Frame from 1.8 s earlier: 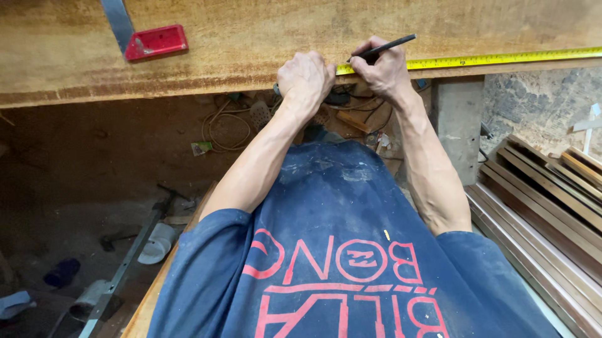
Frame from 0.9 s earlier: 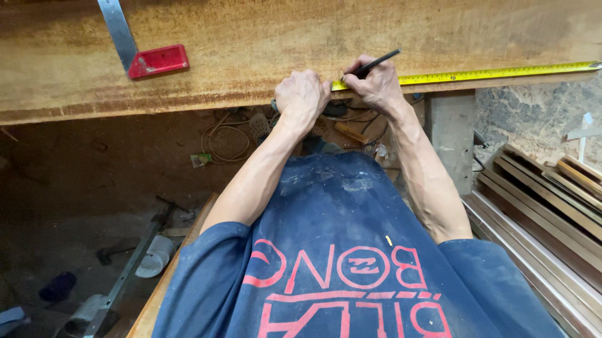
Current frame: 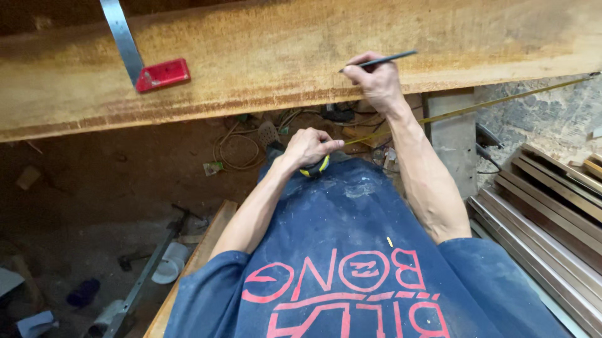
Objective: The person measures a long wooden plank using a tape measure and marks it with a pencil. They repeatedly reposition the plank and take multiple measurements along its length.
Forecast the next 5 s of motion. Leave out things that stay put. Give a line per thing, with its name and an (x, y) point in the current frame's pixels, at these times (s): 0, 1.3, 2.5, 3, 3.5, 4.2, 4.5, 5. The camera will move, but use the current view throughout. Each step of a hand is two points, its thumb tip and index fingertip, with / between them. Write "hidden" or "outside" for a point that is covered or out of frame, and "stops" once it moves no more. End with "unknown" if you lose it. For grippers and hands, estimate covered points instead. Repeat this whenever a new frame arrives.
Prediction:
yellow and black tape measure: (315, 166) (289, 157) (249, 130) (235, 123) (107, 136) outside outside outside
dark pencil: (380, 61) (286, 122) (472, 72) (411, 77) (192, 111) outside outside outside
left hand: (340, 144)/(330, 145) (276, 135)/(272, 133) (277, 104)/(261, 109) (257, 99)/(236, 108) (110, 115)/(103, 120) outside outside outside
right hand: (346, 71)/(348, 70) (289, 156)/(288, 148) (436, 66)/(437, 83) (379, 81)/(380, 97) (183, 129)/(192, 140) outside outside outside

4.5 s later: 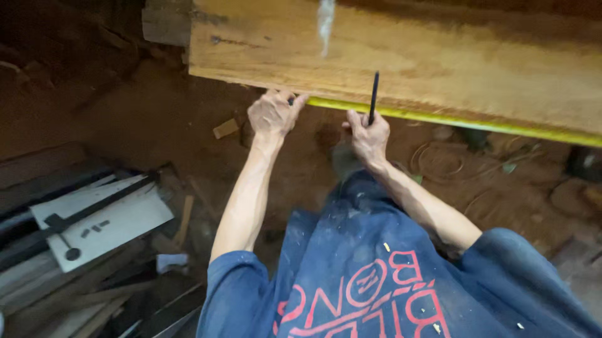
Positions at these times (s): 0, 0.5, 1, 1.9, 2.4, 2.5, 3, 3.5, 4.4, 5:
yellow and black tape measure: (292, 101) (228, 107) (175, 95) (180, 87) (174, 82) (177, 84) (174, 81) (181, 83) (182, 83) (176, 81)
dark pencil: (373, 98) (314, 88) (365, 90) (322, 74) (299, 66) (286, 62) (308, 73) (333, 81) (327, 78) (342, 82)
left hand: (307, 96)/(292, 96) (245, 83)/(236, 83) (183, 69)/(178, 68) (193, 64)/(189, 68) (192, 64)/(186, 62) (194, 66)/(190, 64) (183, 62)/(184, 61) (186, 64)/(186, 62) (193, 64)/(191, 62) (188, 63)/(186, 59)
right hand: (351, 109)/(361, 124) (289, 95)/(297, 107) (330, 88)/(339, 92) (290, 85)/(295, 86) (275, 84)/(282, 86) (264, 78)/(272, 84) (276, 82)/(287, 87) (300, 86)/(312, 91) (295, 87)/(304, 87) (312, 87)/(317, 91)

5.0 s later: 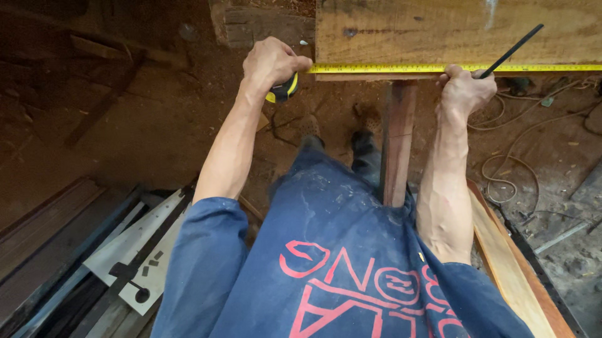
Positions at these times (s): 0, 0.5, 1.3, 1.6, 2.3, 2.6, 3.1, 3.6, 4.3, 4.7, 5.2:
yellow and black tape measure: (283, 89) (274, 90) (285, 87) (284, 88) (282, 87) (282, 88) (294, 91) (387, 85) (424, 89) (601, 85) outside
dark pencil: (510, 53) (496, 49) (507, 50) (505, 50) (501, 49) (499, 47) (495, 42) (469, 39) outside outside outside
left hand: (307, 65)/(294, 61) (297, 68)/(282, 64) (307, 64)/(294, 60) (306, 65)/(294, 61) (307, 64)/(293, 65) (307, 63)/(292, 61) (332, 72)/(308, 67) (423, 61)/(391, 54) (414, 64)/(381, 57) outside outside
right hand: (454, 64)/(466, 68) (441, 62)/(457, 70) (451, 62)/(467, 68) (450, 63)/(463, 68) (448, 66)/(461, 68) (451, 64)/(465, 71) (449, 60)/(454, 74) (433, 56)/(437, 67) outside outside outside

